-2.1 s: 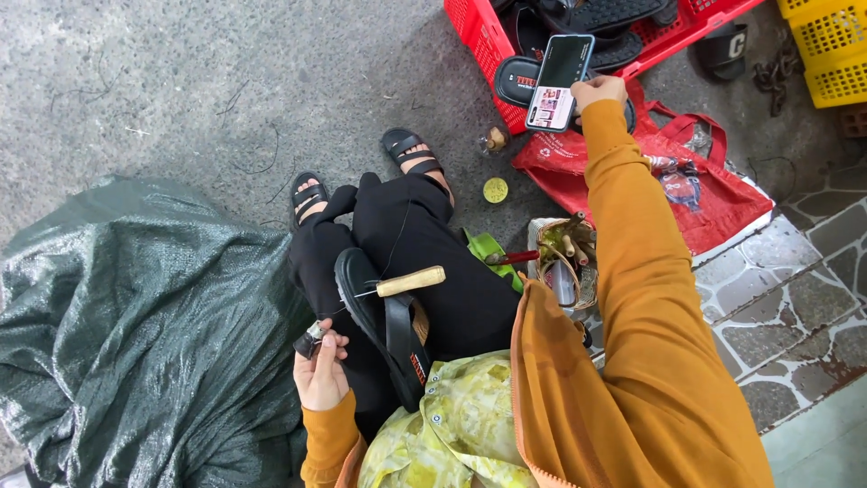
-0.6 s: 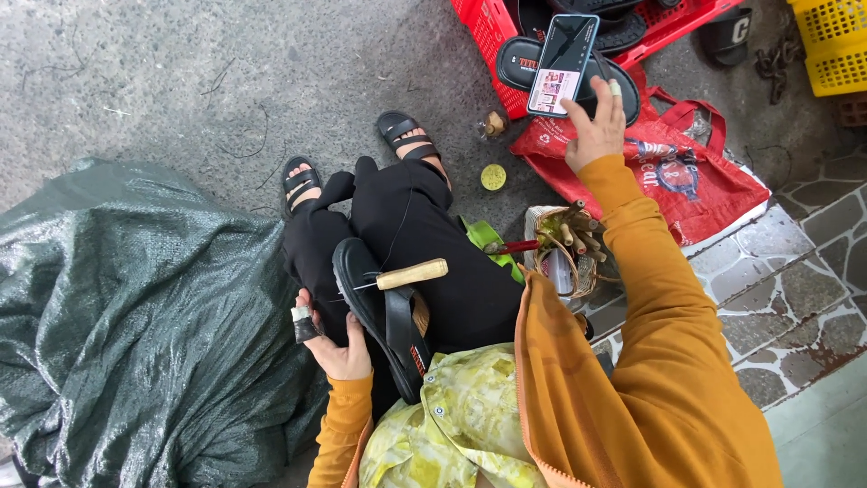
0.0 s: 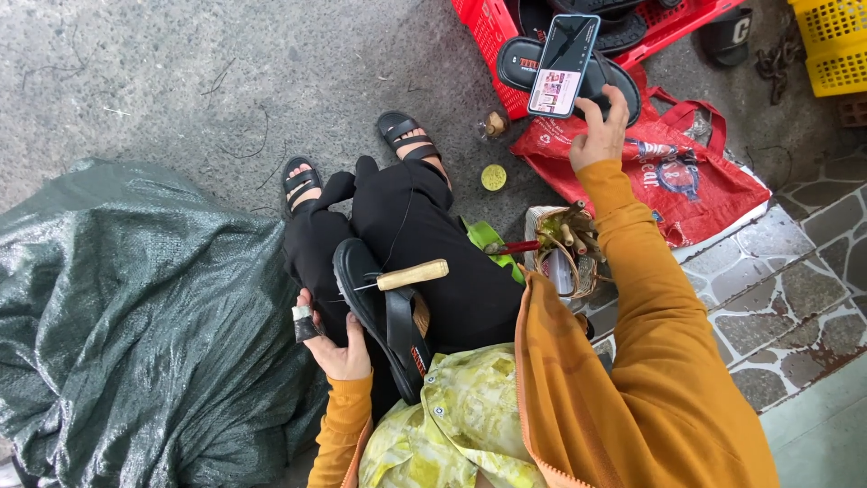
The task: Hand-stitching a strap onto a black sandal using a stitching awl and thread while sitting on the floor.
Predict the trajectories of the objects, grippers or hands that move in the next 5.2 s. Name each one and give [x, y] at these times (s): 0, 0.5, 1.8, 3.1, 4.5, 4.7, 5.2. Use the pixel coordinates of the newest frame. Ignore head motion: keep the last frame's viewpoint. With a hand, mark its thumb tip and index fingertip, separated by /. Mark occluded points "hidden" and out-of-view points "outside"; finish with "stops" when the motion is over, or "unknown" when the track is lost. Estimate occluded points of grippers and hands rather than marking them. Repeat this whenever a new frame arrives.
smartphone with lit screen: [564, 65] [564, 65] [564, 65] [579, 106] [564, 116] [565, 117] [582, 107]
black flip-flop sandal: [568, 79] [568, 79] [568, 79] [587, 94] [573, 92] [574, 93] [593, 88]
right hand: [589, 139]/[577, 104] [593, 131]/[579, 96] [601, 131]/[597, 100] [623, 72]/[622, 66] [598, 77]/[596, 58] [605, 78]/[599, 62] [627, 69]/[623, 61]

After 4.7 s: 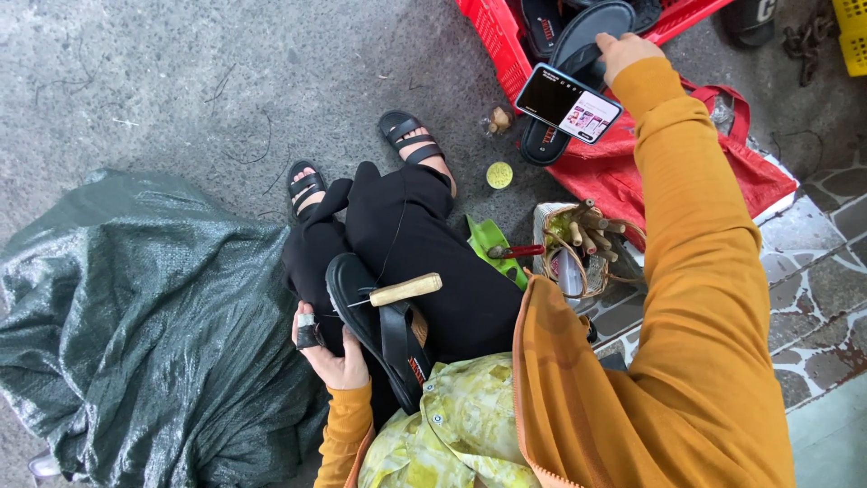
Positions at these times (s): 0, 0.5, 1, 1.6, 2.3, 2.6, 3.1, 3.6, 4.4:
smartphone with lit screen: [568, 103] [587, 90] [585, 92] [584, 95] [579, 76] [579, 77] [582, 69] stops
black flip-flop sandal: [577, 77] [598, 70] [598, 74] [600, 77] [598, 69] [600, 69] stops
right hand: [611, 59]/[604, 41] [635, 48]/[630, 38] [632, 51]/[632, 35] [632, 50]/[629, 41] [638, 50]/[638, 41] [631, 45]/[644, 27] [644, 133]/[632, 117] [634, 121]/[619, 99] [636, 144]/[635, 96]

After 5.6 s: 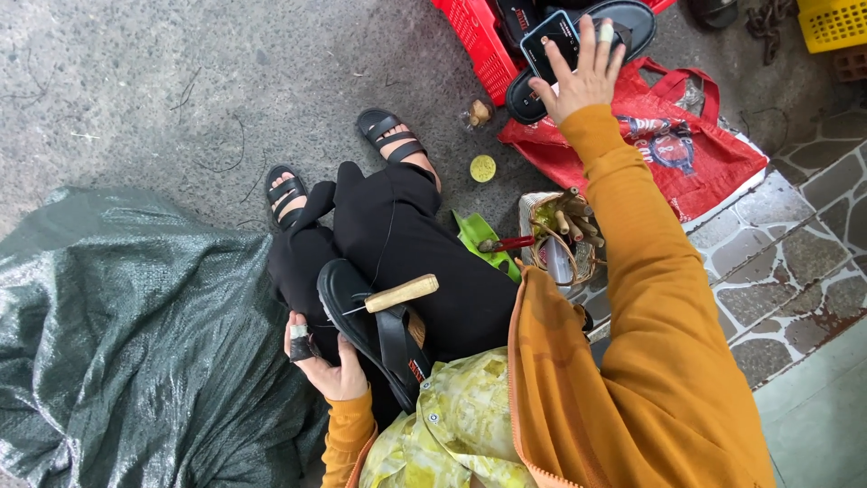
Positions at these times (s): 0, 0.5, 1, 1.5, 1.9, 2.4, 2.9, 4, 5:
right hand: [533, 78]/[550, 41] [552, 128]/[566, 89] [566, 123]/[594, 87] [567, 141]/[583, 128] [561, 146]/[577, 116] [559, 150]/[574, 126] [547, 153]/[558, 121] [538, 94]/[555, 60] [573, 125]/[597, 98]

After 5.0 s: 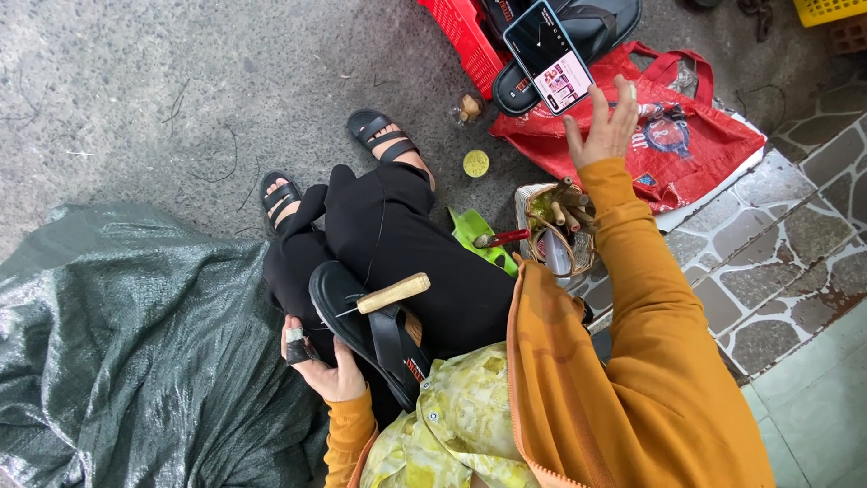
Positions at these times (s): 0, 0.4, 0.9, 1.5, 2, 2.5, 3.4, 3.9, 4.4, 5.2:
right hand: [568, 115]/[590, 87] [528, 92]/[546, 52] [538, 86]/[562, 49] [545, 112]/[564, 76] [521, 78]/[541, 37] [582, 102]/[599, 68] [594, 119]/[596, 82] [588, 123]/[583, 96] [587, 124]/[591, 91] [588, 126]/[591, 89]

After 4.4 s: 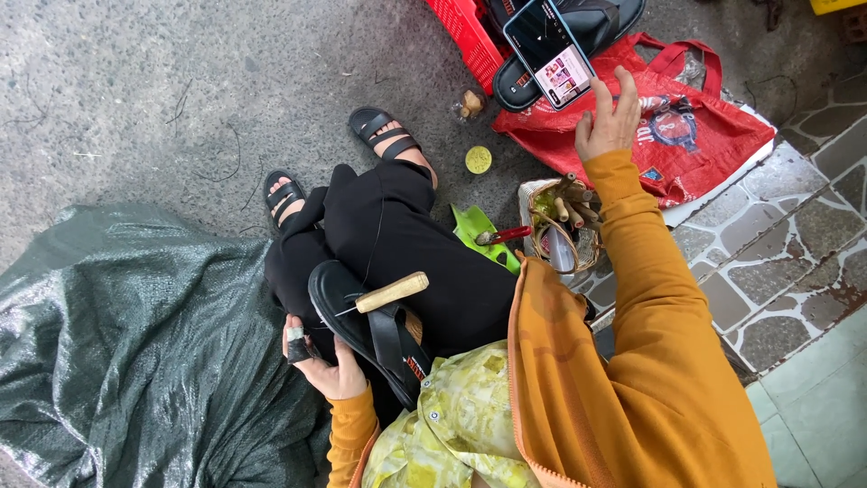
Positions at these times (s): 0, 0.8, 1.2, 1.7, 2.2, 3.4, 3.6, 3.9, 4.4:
right hand: [590, 115]/[593, 80] [591, 117]/[594, 78] [588, 109]/[588, 73] [582, 75]/[576, 48] [567, 73]/[562, 50] [546, 89]/[569, 38] [552, 95]/[578, 47] [561, 99]/[585, 58] [563, 107]/[581, 84]

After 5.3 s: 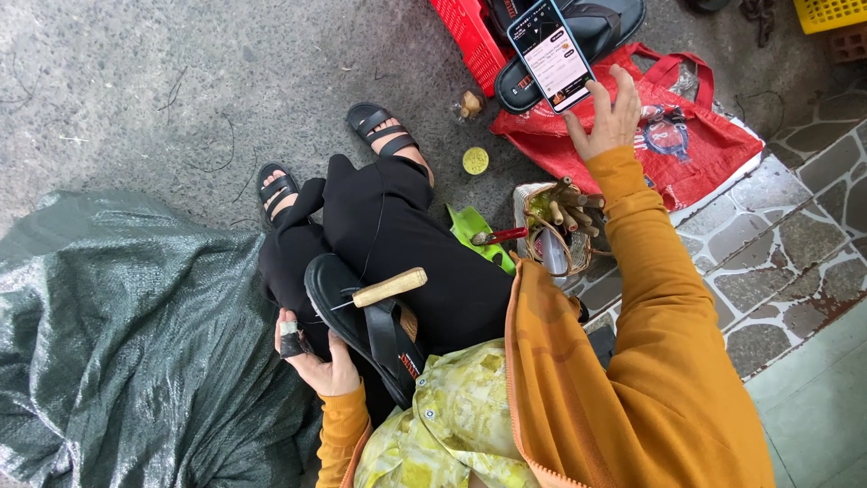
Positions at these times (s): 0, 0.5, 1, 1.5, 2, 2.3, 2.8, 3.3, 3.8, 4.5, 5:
right hand: [568, 111]/[589, 84] [567, 113]/[588, 87] [569, 112]/[590, 82] [568, 111]/[589, 82] [567, 109]/[588, 78] [568, 110]/[588, 79] [567, 105]/[586, 76] [554, 88]/[575, 46] [565, 106]/[592, 70] [563, 118]/[585, 84] [557, 115]/[577, 75]

